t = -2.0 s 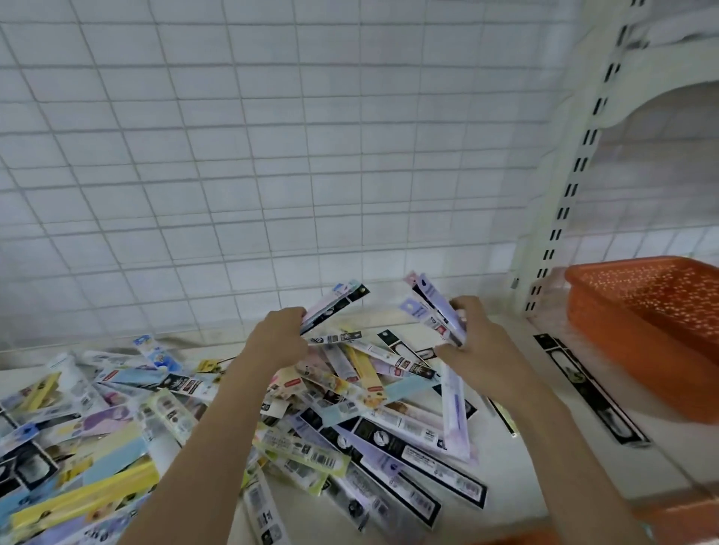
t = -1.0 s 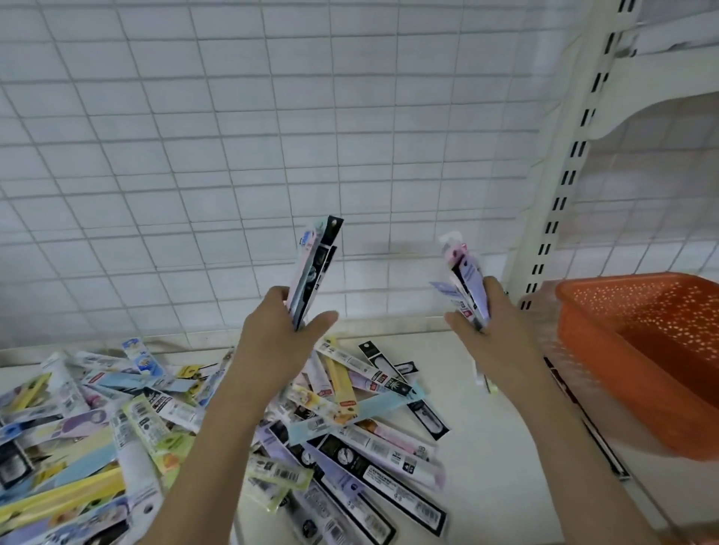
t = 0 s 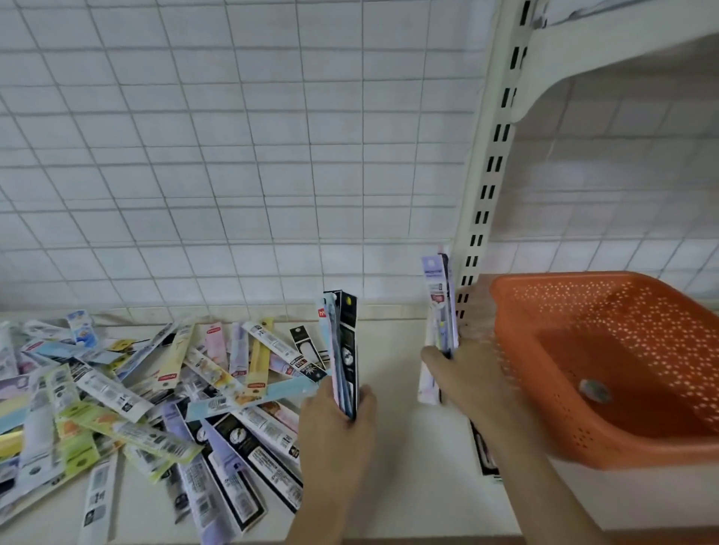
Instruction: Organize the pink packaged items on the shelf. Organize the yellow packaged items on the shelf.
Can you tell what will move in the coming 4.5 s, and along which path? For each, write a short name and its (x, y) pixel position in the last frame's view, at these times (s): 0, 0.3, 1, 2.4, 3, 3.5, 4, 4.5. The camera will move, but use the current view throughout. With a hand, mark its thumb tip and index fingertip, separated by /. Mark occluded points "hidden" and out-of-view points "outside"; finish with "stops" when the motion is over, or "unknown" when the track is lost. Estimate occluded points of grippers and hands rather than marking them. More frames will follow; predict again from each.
bundle of black and blue refill packets: (343, 362) (365, 381) (415, 369) (417, 383) stops
bundle of purple and pink refill packets: (439, 326) (465, 380) (463, 389) stops
bundle of yellow and pastel refill packets: (175, 355) (175, 355) (175, 355) (175, 355) (175, 355) (175, 355) (171, 339) (161, 327)
bundle of black and white refill packets: (283, 351) (283, 351) (283, 351) (283, 351) (264, 338) (306, 333) (324, 333) (328, 326)
left hand: (367, 385)/(359, 407) (378, 394)/(368, 409) (437, 382)/(412, 361) (194, 376)/(203, 368) (66, 378)/(81, 375) (152, 339)/(156, 345) (168, 346)/(156, 352) (149, 336)/(162, 338)
right hand: (429, 349)/(446, 377) (452, 439)/(450, 421) (463, 369)/(475, 353) (342, 352)/(342, 350) (268, 346)/(276, 348) (290, 327)/(291, 342) (314, 335)/(325, 313) (325, 340)/(324, 355)

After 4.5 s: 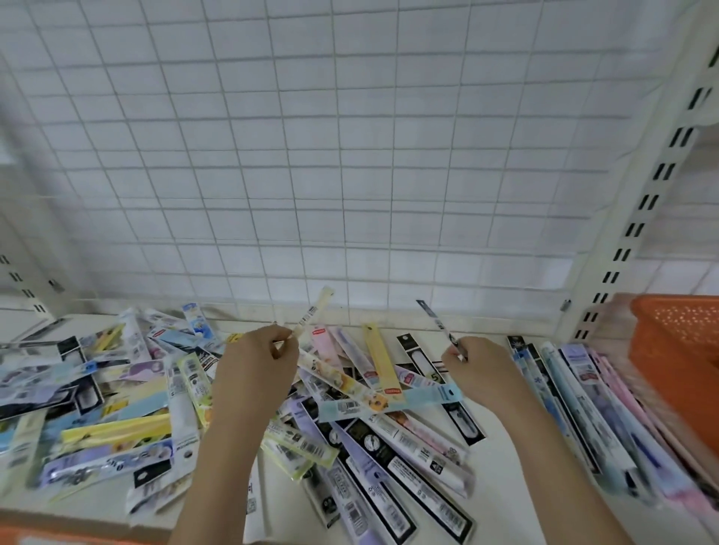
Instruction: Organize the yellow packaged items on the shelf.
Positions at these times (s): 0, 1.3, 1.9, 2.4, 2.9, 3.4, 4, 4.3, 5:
bundle of yellow and pastel refill packets: (299, 326) (328, 347) (306, 329) (255, 342) (320, 355) (318, 352) (303, 311) (352, 339) (349, 334)
bundle of black and white refill packets: (449, 337) (479, 341) (436, 333) (380, 326) (421, 307) (438, 314) (430, 319) (451, 330) (463, 334)
yellow refill packet: (382, 361) (382, 361) (382, 361) (386, 368) (419, 339) (437, 354) (435, 359) hidden hidden
left hand: (288, 334)/(296, 336) (318, 368)/(323, 370) (306, 339)/(294, 358) (250, 351)/(246, 372) (308, 366)/(310, 373) (314, 365)/(301, 376) (295, 319)/(293, 337) (342, 351)/(346, 339) (330, 333)/(344, 321)
right hand: (449, 351)/(449, 367) (477, 346)/(483, 365) (438, 345)/(440, 363) (370, 348)/(391, 356) (423, 332)/(412, 339) (420, 344)/(434, 335) (426, 342)/(428, 344) (438, 337)/(455, 360) (455, 344)/(458, 367)

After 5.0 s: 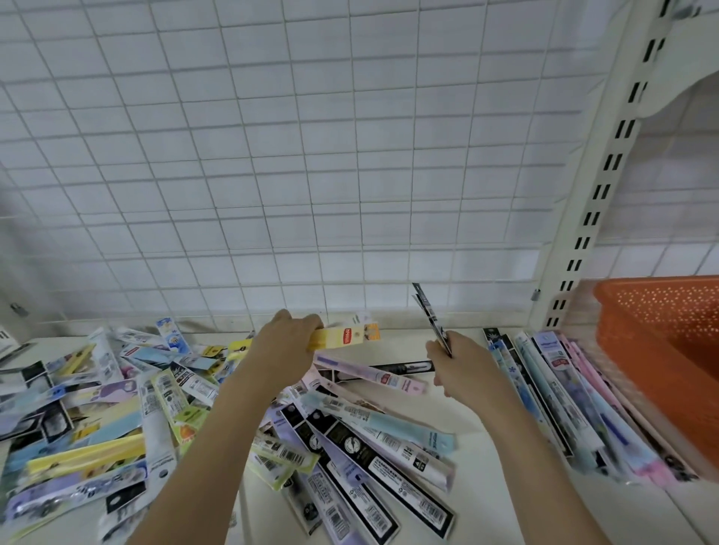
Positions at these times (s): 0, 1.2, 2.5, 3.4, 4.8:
bundle of yellow and pastel refill packets: (326, 338) (247, 296) (237, 412) (209, 398) (162, 400)
bundle of black and white refill packets: (438, 329) (380, 336) (386, 369) (356, 414) (361, 382)
light blue refill packet: (380, 421) (380, 421) (380, 421) (339, 433) (353, 376)
pink refill packet with red logo: (303, 354) (303, 354) (303, 354) hidden (159, 375)
left hand: (307, 338)/(321, 325) (238, 310)/(238, 310) (235, 422)/(219, 449) (223, 397)/(193, 439) (153, 430)/(151, 434)
right hand: (430, 340)/(434, 362) (383, 367)/(386, 364) (383, 378)/(385, 388) (347, 431)/(367, 446) (370, 397)/(378, 415)

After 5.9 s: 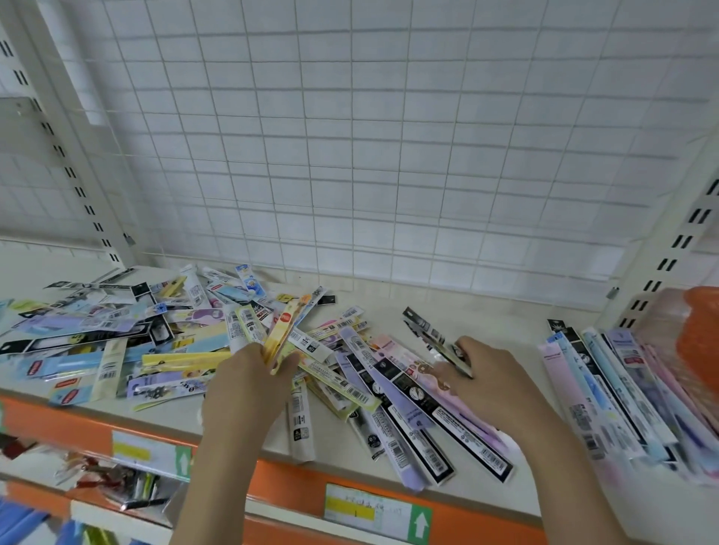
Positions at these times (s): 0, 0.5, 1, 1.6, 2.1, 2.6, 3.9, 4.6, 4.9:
bundle of yellow and pastel refill packets: (280, 335) (309, 325) (282, 320) (291, 323) (292, 325) (286, 327) (298, 278) (311, 310) (320, 316)
bundle of black and white refill packets: (447, 349) (476, 356) (441, 362) (435, 363) (439, 342) (406, 381) (441, 314) (428, 331) (433, 341)
black refill packet with barcode: (444, 418) (444, 418) (444, 418) (444, 418) (444, 418) (455, 449) (470, 364) (457, 385) (468, 399)
pink refill packet with bear picture: (421, 374) (421, 374) (421, 374) (456, 390) (451, 336) hidden (443, 285) hidden hidden
green and white refill packet: (335, 382) (335, 382) (335, 382) (335, 382) (335, 382) (335, 382) (335, 382) (335, 382) (311, 344)
left hand: (294, 346)/(270, 374) (316, 362)/(299, 360) (279, 346)/(273, 369) (293, 346)/(289, 356) (291, 350)/(288, 358) (294, 339)/(285, 362) (294, 299)/(291, 306) (326, 327)/(295, 339) (317, 343)/(305, 350)
right hand: (433, 359)/(454, 372) (463, 357)/(481, 384) (424, 380)/(453, 390) (424, 382)/(447, 388) (438, 351)/(454, 355) (387, 412)/(410, 396) (432, 324)/(442, 338) (419, 350)/(433, 358) (429, 356)/(444, 367)

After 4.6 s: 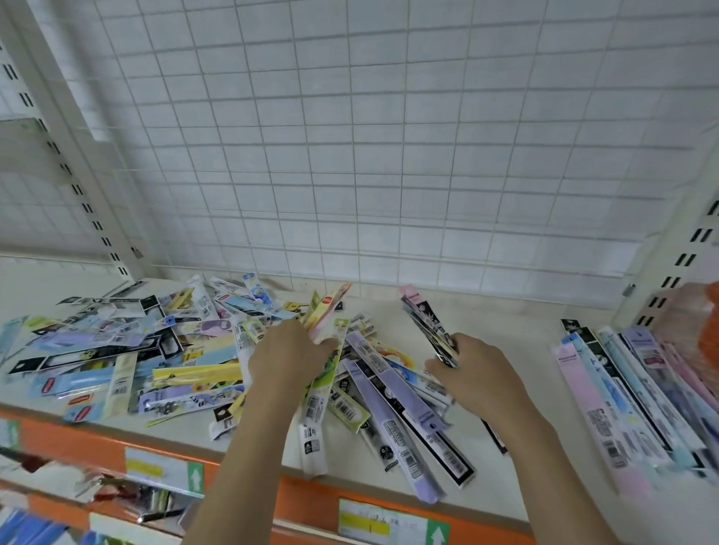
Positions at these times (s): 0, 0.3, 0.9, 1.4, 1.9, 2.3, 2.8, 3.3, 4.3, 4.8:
bundle of yellow and pastel refill packets: (318, 319) (327, 324) (255, 312) (276, 307) (345, 313) (313, 316) (259, 338) (258, 340) (295, 335) (273, 274)
bundle of black and white refill packets: (438, 337) (443, 347) (392, 351) (422, 318) (511, 327) (482, 330) (389, 361) (390, 370) (431, 341) (426, 320)
black refill packet with barcode: (470, 399) (482, 414) hidden hidden hidden hidden hidden hidden hidden hidden
purple refill packet: (393, 433) (393, 433) (393, 433) (393, 433) (393, 433) (393, 433) (393, 433) (422, 428) (464, 391) (449, 373)
green and white refill packet: (322, 376) (316, 362) (241, 293) (264, 279) hidden hidden hidden hidden hidden hidden
left hand: (334, 336)/(303, 349) (326, 352)/(313, 360) (260, 323)/(261, 345) (280, 313)/(271, 334) (360, 321)/(335, 344) (321, 329)/(308, 344) (266, 349)/(248, 371) (266, 351)/(243, 373) (286, 362)/(279, 345) (271, 280)/(261, 298)
right hand: (429, 357)/(444, 364) (439, 362)/(455, 373) (382, 368)/(408, 375) (421, 338)/(421, 349) (478, 332)/(506, 361) (469, 348)/(487, 330) (365, 405)/(402, 384) (390, 392)/(416, 395) (425, 364)/(434, 362) (412, 335)/(421, 339)

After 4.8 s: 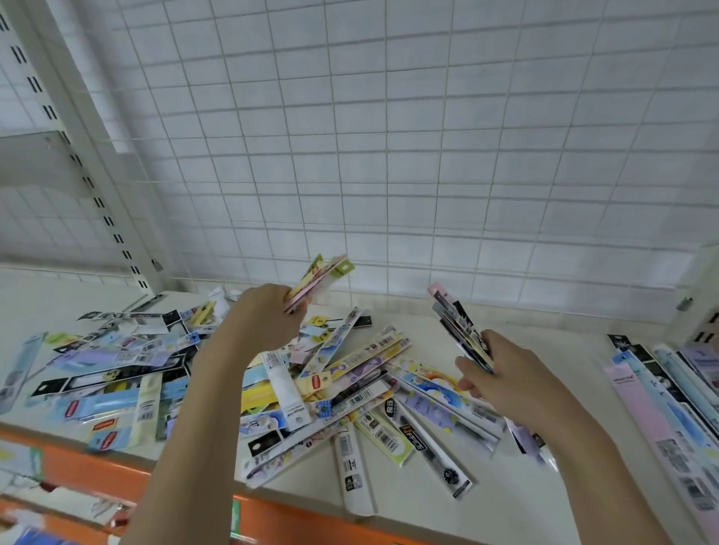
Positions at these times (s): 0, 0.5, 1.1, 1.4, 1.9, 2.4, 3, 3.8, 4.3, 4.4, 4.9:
bundle of yellow and pastel refill packets: (306, 290) (342, 306) (325, 258) (308, 257) (306, 279) (292, 282) (297, 280) (424, 286) (466, 305) (451, 308) (444, 309)
bundle of black and white refill packets: (472, 340) (458, 337) (445, 316) (443, 321) (437, 351) (504, 338) (467, 348) (610, 294) (595, 313) (599, 313) (576, 308)
blue and clear refill packet: (334, 340) (325, 350) (332, 279) (322, 273) (316, 290) (306, 286) (307, 278) hidden hidden hidden hidden
blue and white refill packet: (447, 401) (447, 401) (447, 401) (447, 401) (447, 401) (447, 401) (463, 370) (601, 311) hidden hidden hidden
left hand: (303, 296)/(294, 317) (346, 332)/(324, 330) (336, 280)/(339, 282) (314, 274)/(333, 266) (327, 293)/(312, 309) (318, 288)/(318, 292) (323, 276)/(324, 277) (449, 285)/(453, 302) (484, 316)/(480, 311) (473, 322)/(461, 317) (464, 328)/(460, 344)
right hand: (457, 356)/(467, 360) (445, 363)/(462, 364) (444, 340)/(442, 340) (439, 343)/(444, 347) (426, 381)/(447, 368) (495, 362)/(497, 370) (470, 384)/(482, 382) (558, 294)/(574, 280) (547, 323)/(577, 316) (548, 327)/(578, 322) (546, 343)/(554, 346)

